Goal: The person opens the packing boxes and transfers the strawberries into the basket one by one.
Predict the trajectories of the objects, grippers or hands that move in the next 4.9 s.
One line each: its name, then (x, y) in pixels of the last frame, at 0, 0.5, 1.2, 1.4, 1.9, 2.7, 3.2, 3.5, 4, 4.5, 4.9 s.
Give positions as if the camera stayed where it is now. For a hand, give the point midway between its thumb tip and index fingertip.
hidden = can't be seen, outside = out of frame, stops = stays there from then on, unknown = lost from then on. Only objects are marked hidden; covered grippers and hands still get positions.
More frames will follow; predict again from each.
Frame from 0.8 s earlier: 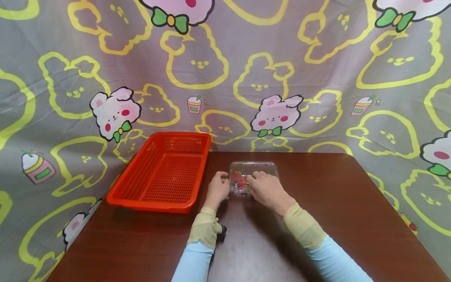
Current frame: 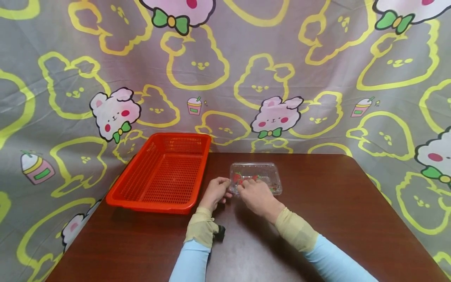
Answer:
left hand: (230, 182) (231, 183) (233, 189) (233, 189) (231, 189) stops

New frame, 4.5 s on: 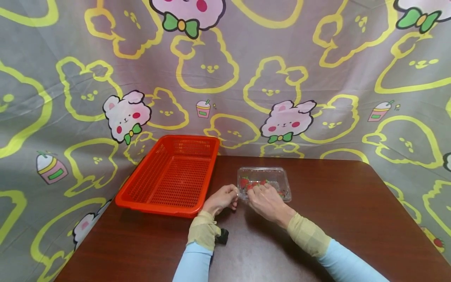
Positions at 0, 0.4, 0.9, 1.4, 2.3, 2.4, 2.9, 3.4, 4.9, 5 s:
left hand: (237, 196) (237, 196) (237, 196) (237, 195) (237, 196) (237, 196) (237, 196) (237, 196) (232, 180) (233, 177)
right hand: (252, 197) (251, 197) (255, 196) (253, 198) (254, 178) (255, 175) (259, 159) (261, 150) (280, 151) (279, 151)

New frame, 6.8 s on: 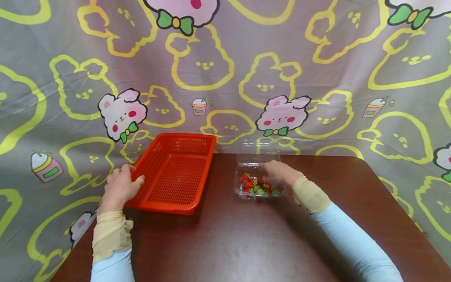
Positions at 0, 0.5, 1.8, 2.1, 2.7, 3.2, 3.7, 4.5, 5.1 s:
red strawberry with green leaves: (266, 186) (266, 186) (266, 185) (266, 185) (266, 184) (266, 176) (256, 158) (208, 149) (184, 165)
left hand: (137, 175) (124, 183) (122, 186) stops
right hand: (261, 177) (268, 183) (269, 184) (268, 184) (269, 184) (269, 178) (260, 160) (209, 150) (185, 165)

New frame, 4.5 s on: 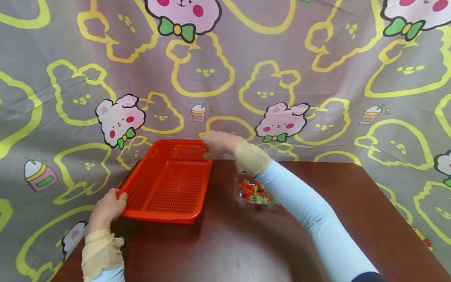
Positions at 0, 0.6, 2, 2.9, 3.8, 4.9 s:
red strawberry with green leaves: (207, 155) (183, 171) (186, 192) stops
right hand: (209, 156) (184, 171) (178, 182) (219, 149) (258, 170) (260, 188)

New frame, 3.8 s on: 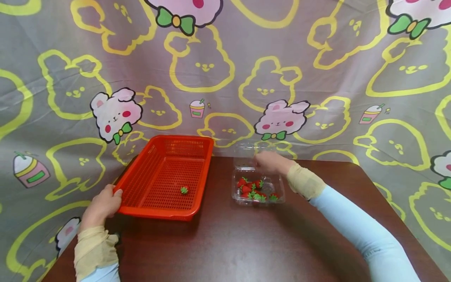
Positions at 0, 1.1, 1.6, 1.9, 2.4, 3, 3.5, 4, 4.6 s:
red strawberry with green leaves: (258, 184) (256, 182) (257, 183) (258, 181) (253, 165) (227, 154) (201, 153) (177, 158) (163, 170)
right hand: (257, 169) (259, 186) (259, 187) (259, 183) (255, 168) (229, 157) (203, 157) (179, 159) (165, 172)

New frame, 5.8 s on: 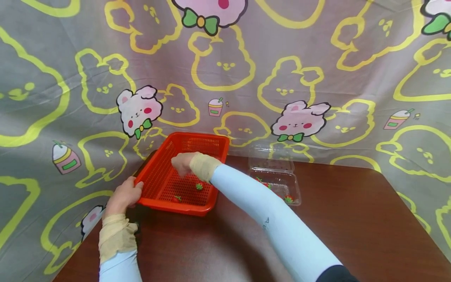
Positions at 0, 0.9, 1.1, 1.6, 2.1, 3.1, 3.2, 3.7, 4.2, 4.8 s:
red strawberry with green leaves: (265, 186) (265, 186) (265, 186) (265, 186) (265, 186) (265, 186) (265, 186) (264, 186) (266, 177) (259, 151)
right hand: (182, 172) (209, 159) (220, 158) (244, 164) (264, 180) (268, 189) (268, 189) (269, 186) (271, 180) (260, 155)

